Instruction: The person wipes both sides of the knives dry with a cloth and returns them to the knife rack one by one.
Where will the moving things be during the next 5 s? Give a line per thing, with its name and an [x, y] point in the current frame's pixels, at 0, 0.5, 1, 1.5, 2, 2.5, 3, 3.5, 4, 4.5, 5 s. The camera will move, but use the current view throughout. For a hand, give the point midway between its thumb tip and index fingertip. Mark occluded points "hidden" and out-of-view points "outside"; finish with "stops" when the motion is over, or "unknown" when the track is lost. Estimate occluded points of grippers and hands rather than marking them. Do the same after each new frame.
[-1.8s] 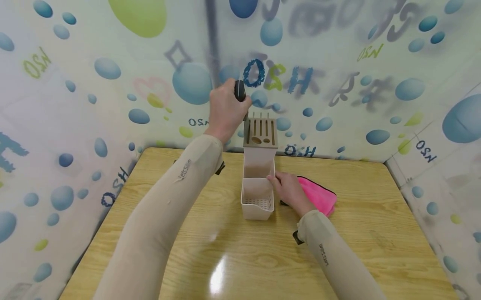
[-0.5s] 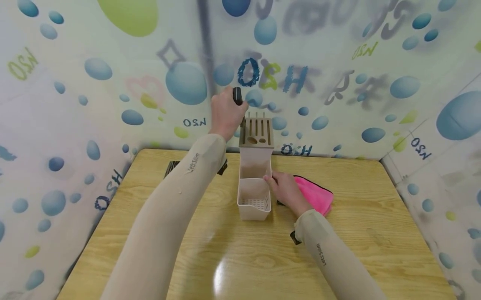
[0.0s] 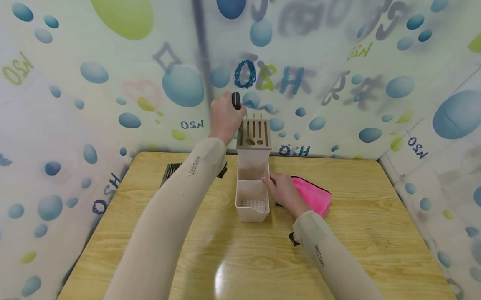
cleaver with striped blade: [168, 176] [168, 176] [168, 176] [168, 176] [168, 176] [168, 176] [168, 176] [168, 176] [159, 194] [163, 191] [173, 185]
left hand: [234, 107] [238, 107] [238, 110] [228, 125] [203, 154] [184, 183] [170, 202] [165, 215] [166, 222] [167, 218] [171, 215]
right hand: [258, 179] [258, 179] [258, 180] [259, 180] [258, 180] [263, 176] [284, 182] [297, 195] [301, 200] [308, 193] [307, 188]

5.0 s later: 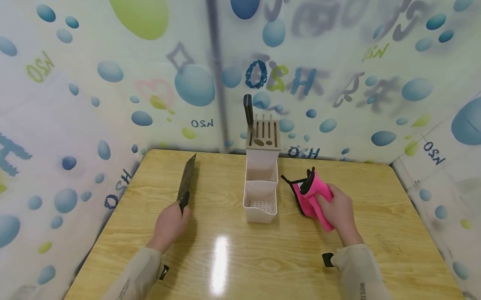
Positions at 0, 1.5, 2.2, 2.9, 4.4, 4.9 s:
cleaver with striped blade: [186, 183] [241, 170] [255, 170] [252, 169] [253, 164] [255, 163]
pink cloth with black trim: [313, 197] [295, 179] [283, 162] [280, 155] [262, 170] [267, 157]
left hand: [180, 212] [233, 214] [245, 211] [246, 212] [248, 201] [249, 201]
right hand: [316, 190] [296, 171] [280, 156] [278, 151] [259, 175] [263, 161]

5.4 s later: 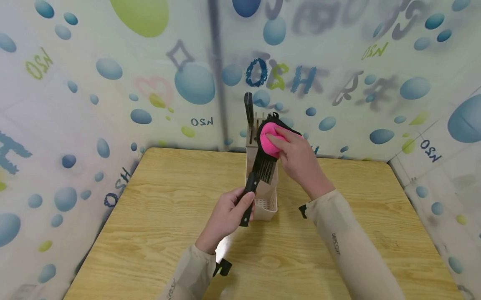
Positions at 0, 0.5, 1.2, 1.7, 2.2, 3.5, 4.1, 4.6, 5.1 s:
cleaver with striped blade: [263, 163] [265, 164] [261, 159] [256, 155] [253, 149] [264, 164] [266, 168] [263, 166] [258, 159]
pink cloth with black trim: [274, 139] [278, 127] [274, 140] [269, 154] [264, 165] [275, 140] [278, 130] [274, 145] [269, 158]
left hand: [250, 199] [251, 201] [248, 197] [245, 194] [243, 193] [249, 203] [251, 205] [249, 203] [246, 199]
right hand: [270, 141] [276, 129] [271, 143] [264, 156] [260, 168] [273, 142] [275, 131] [271, 146] [265, 160]

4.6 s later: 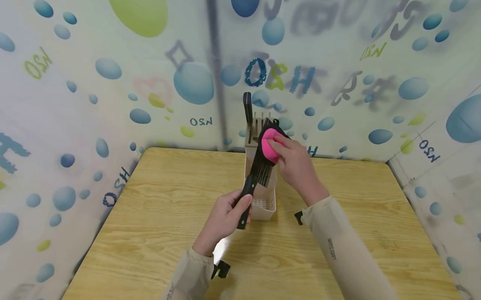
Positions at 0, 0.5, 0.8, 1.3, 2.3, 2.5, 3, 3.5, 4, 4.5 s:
cleaver with striped blade: [262, 166] [257, 158] [255, 155] [256, 154] [261, 160] [261, 161] [261, 161] [257, 156] [255, 153] [255, 153]
pink cloth with black trim: [273, 144] [267, 157] [264, 164] [267, 161] [281, 130] [281, 132] [280, 139] [272, 150] [266, 162] [264, 167]
right hand: [269, 146] [263, 159] [261, 166] [265, 164] [279, 132] [279, 132] [276, 140] [268, 153] [263, 166] [262, 171]

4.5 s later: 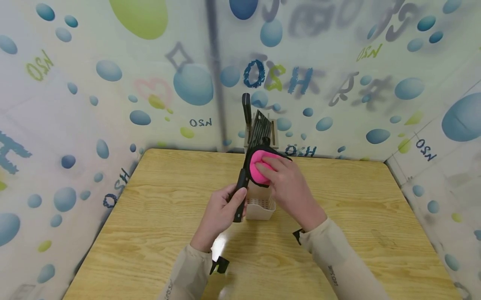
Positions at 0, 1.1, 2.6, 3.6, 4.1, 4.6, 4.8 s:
cleaver with striped blade: [254, 152] [262, 165] [258, 159] [254, 157] [252, 154] stops
pink cloth with black trim: [263, 167] [276, 133] [286, 134] [282, 138] [267, 155] [260, 170] [259, 174]
right hand: [261, 170] [273, 136] [284, 133] [277, 140] [260, 159] [253, 176] [249, 181]

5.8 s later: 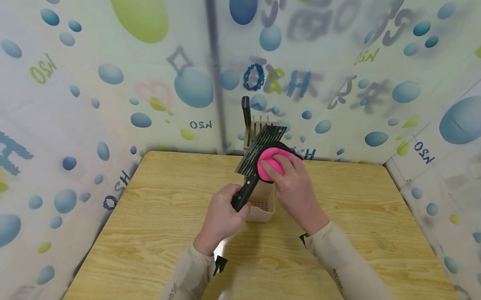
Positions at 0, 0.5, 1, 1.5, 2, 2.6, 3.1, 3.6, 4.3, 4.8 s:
pink cloth with black trim: [273, 163] [285, 150] [290, 145] [284, 154] [273, 166] [272, 167] [278, 157] [288, 146] [281, 153] [272, 165]
right hand: [265, 168] [276, 154] [282, 147] [275, 156] [264, 170] [265, 171] [272, 160] [280, 150] [273, 156] [265, 168]

